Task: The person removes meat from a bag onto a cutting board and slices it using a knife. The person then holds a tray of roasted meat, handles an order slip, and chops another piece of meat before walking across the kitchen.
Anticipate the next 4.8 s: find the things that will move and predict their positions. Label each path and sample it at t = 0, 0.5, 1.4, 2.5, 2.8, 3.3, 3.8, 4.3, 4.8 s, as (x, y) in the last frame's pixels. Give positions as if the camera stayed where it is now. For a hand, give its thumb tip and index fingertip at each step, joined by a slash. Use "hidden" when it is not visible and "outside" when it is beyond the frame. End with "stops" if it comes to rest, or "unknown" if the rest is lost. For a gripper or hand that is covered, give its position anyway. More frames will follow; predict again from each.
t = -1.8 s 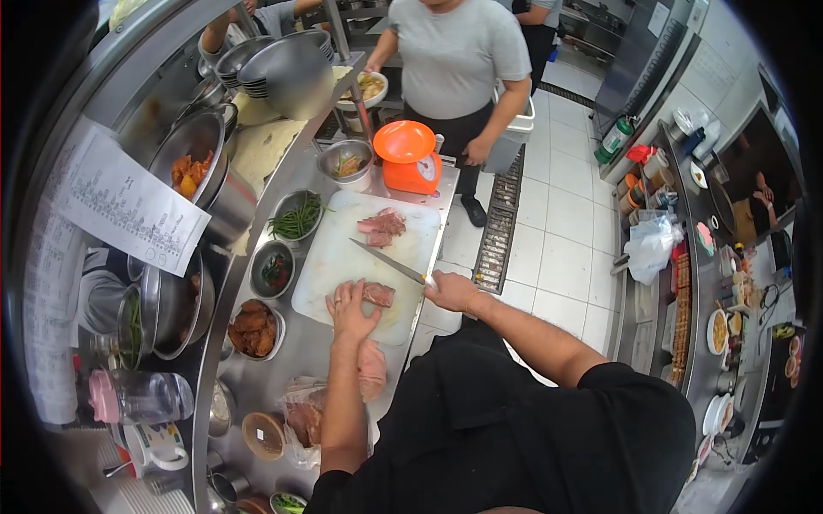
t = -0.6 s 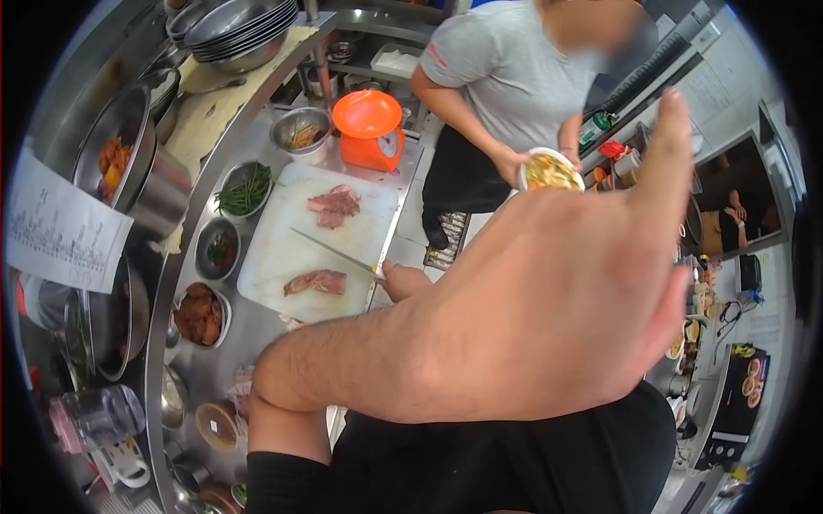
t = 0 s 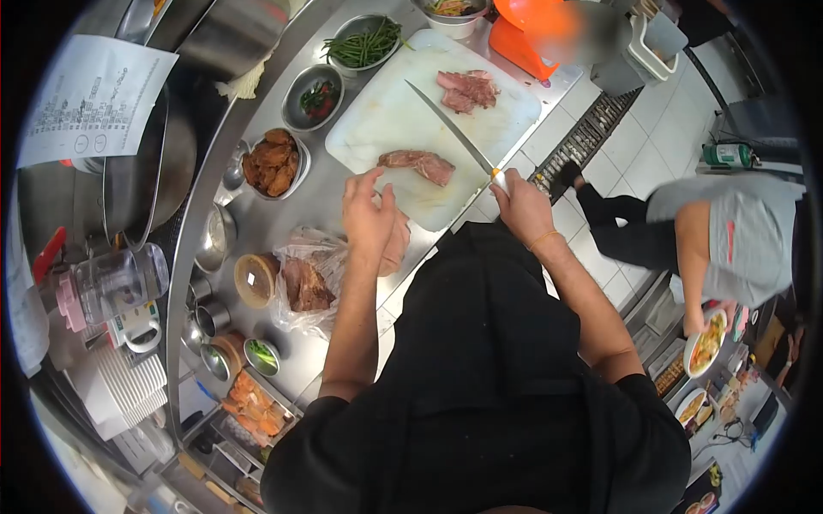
kitchen knife with white and yellow handle: (468, 145) (464, 155) (530, 158) (495, 165) (476, 152) (456, 131) (462, 146) (460, 143) (451, 136)
long strip of cooked meat: (417, 163) (407, 161) (376, 160) stops
portion of pink meat slices: (457, 102) (457, 102) (464, 109) (455, 143) (454, 143) (453, 142) (453, 140) stops
left hand: (389, 187)/(384, 170) (449, 184)/(445, 159) (467, 113)/(456, 99) (450, 142)/(444, 137) (447, 143)/(442, 137) (446, 145)/(438, 139) (443, 147)/(440, 142) stops
right hand: (494, 190)/(510, 187) (495, 196)/(509, 191) (561, 210)/(574, 208) (529, 209)/(543, 202) (510, 191)/(523, 185) (485, 165)/(500, 159) (490, 182)/(504, 173) (491, 177)/(505, 168) (479, 168)/(494, 160)

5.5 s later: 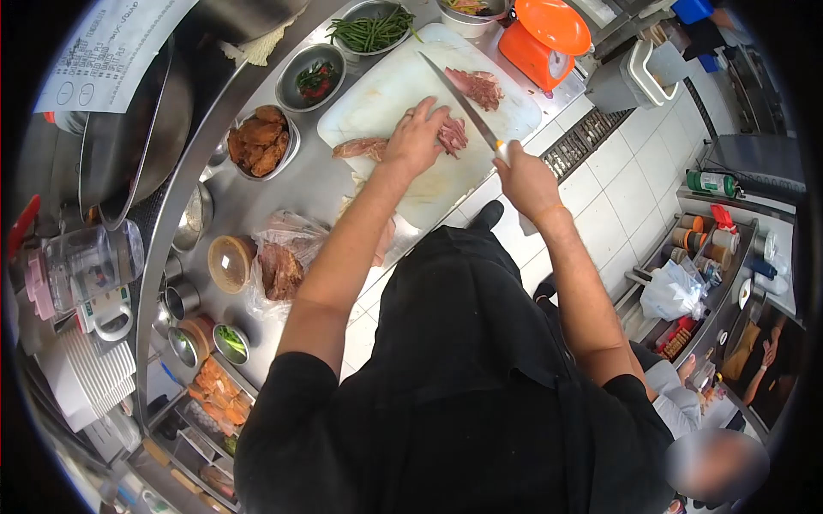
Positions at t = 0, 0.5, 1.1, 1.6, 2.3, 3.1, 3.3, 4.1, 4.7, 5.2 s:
kitchen knife with white and yellow handle: (476, 120) (507, 174) (487, 149) (498, 143) (463, 129) (454, 118) (472, 132) (479, 138) (473, 145) (446, 124)
left hand: (439, 142)/(446, 116) (456, 149)/(456, 126) (459, 157)/(448, 123) (443, 117)/(444, 105) (453, 138)/(450, 127) (449, 141)/(445, 129) (459, 145)/(442, 126) (460, 152)/(460, 141) (458, 149)/(448, 135) (453, 148)/(447, 137)
right hand: (497, 164)/(513, 159) (519, 223)/(532, 222) (509, 192)/(523, 188) (518, 180)/(533, 177) (493, 165)/(504, 160) (480, 151)/(493, 144) (501, 167)/(514, 161) (503, 176)/(519, 170) (503, 183)/(517, 174) (478, 163)/(489, 156)

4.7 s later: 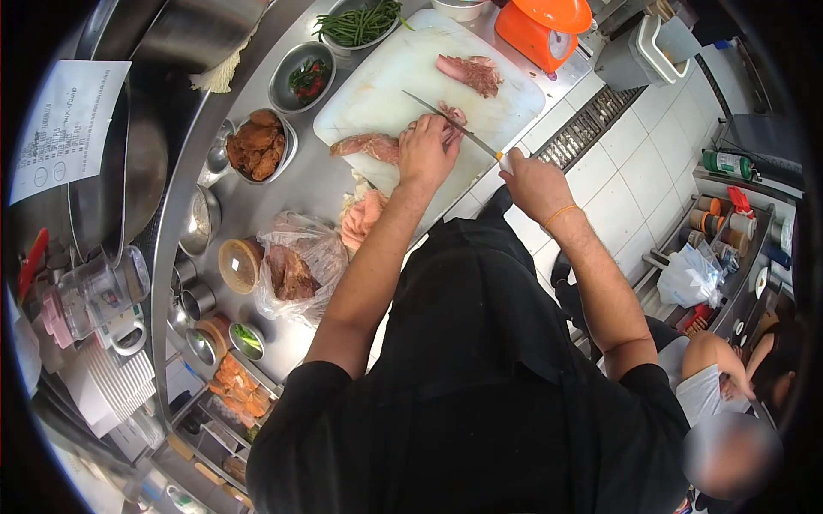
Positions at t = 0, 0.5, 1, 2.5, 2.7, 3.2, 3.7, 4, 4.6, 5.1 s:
kitchen knife with white and yellow handle: (471, 136) (442, 115) (456, 134) (454, 141) stops
left hand: (456, 140)/(445, 127) (451, 139)/(444, 128) (442, 139)/(438, 129) (439, 141)/(431, 134) (440, 142)/(432, 133) (442, 144)/(433, 134) (430, 156)/(416, 132) (429, 157)/(419, 133) outside (418, 187)/(413, 153)
right hand: (504, 174)/(518, 164) (478, 154)/(489, 146) (485, 173)/(498, 166) (470, 163)/(469, 160) (471, 160)/(469, 161) (469, 163)/(470, 158) (469, 165)/(469, 162) (469, 164)/(469, 162) (479, 185)/(483, 172) (470, 164)/(468, 161)

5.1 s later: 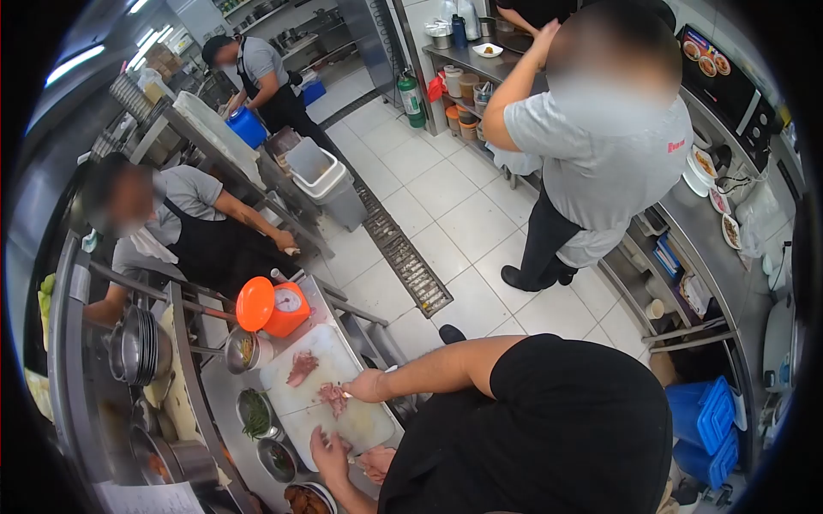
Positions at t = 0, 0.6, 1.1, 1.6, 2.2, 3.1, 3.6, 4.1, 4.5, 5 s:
left hand: (339, 434)/(322, 427) (357, 453)/(322, 444) (359, 461)/(318, 451) (358, 463)/(319, 447) (358, 460)/(320, 442) (358, 459)/(320, 442) (358, 460)/(320, 442) (353, 458)/(319, 443) (350, 457)/(318, 444) (340, 447)/(313, 445)

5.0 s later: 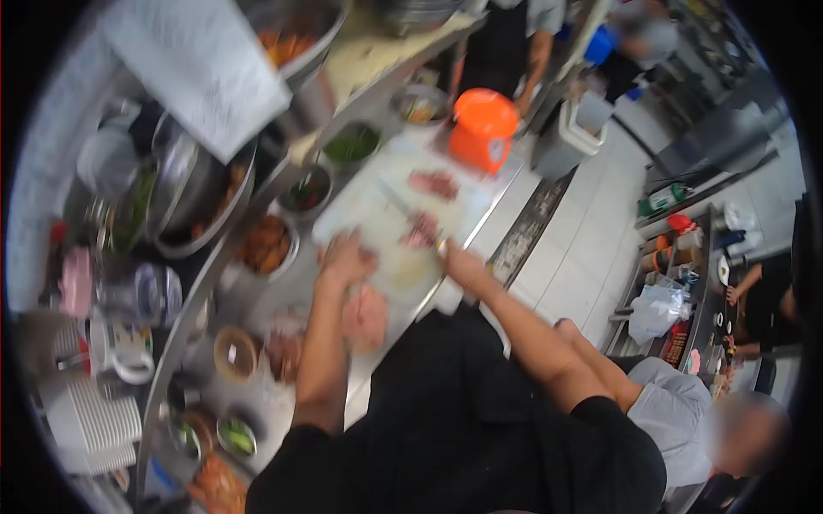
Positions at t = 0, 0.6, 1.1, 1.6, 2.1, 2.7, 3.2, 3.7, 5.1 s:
kitchen knife with white and yellow handle: (423, 225) (424, 232) (430, 236) (416, 225) (410, 225) (414, 235) (411, 236) (409, 238) (453, 238)
left hand: (374, 263)/(356, 229) (415, 242)/(406, 235) (414, 239)/(408, 234) (412, 240)/(407, 233) (409, 242)/(405, 234) (401, 242)/(399, 238) (399, 241)/(397, 237) (397, 243)/(397, 240) (428, 219)/(416, 203)
right hand: (438, 257)/(449, 247) (450, 256)/(462, 249) (459, 263)/(468, 254) (441, 248)/(450, 240) (434, 248)/(443, 240) (437, 260)/(447, 251) (434, 263)/(443, 253) (430, 263)/(440, 255) (473, 269)/(484, 265)

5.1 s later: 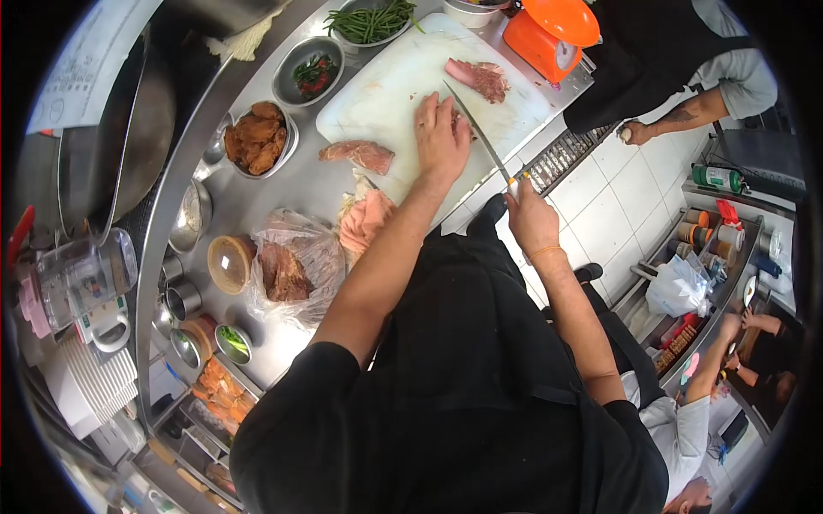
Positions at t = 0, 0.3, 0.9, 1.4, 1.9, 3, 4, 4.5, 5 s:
kitchen knife with white and yellow handle: (491, 152) (504, 152) (475, 122) (464, 114) (499, 143) (440, 154) (472, 117) (461, 95) (468, 97)
portion of pink meat slices: (453, 123) (460, 131) (460, 134) (458, 133) (451, 128) (422, 117) (411, 135) (419, 130) hidden
left hand: (463, 122)/(450, 100) (457, 119)/(461, 113) (455, 116)/(453, 114) (454, 118)/(453, 116) (449, 117)/(419, 94) (424, 106)/(423, 101) (397, 121)/(400, 117) (412, 114)/(416, 111) (461, 131)/(457, 122)
right hand: (509, 197)/(523, 195) (519, 193)/(534, 192) (498, 164)/(511, 160) (484, 152)/(497, 148) (514, 184)/(530, 185) (440, 192)/(451, 194) (499, 168)/(511, 155) (489, 137)/(503, 118) (489, 136)/(498, 113)

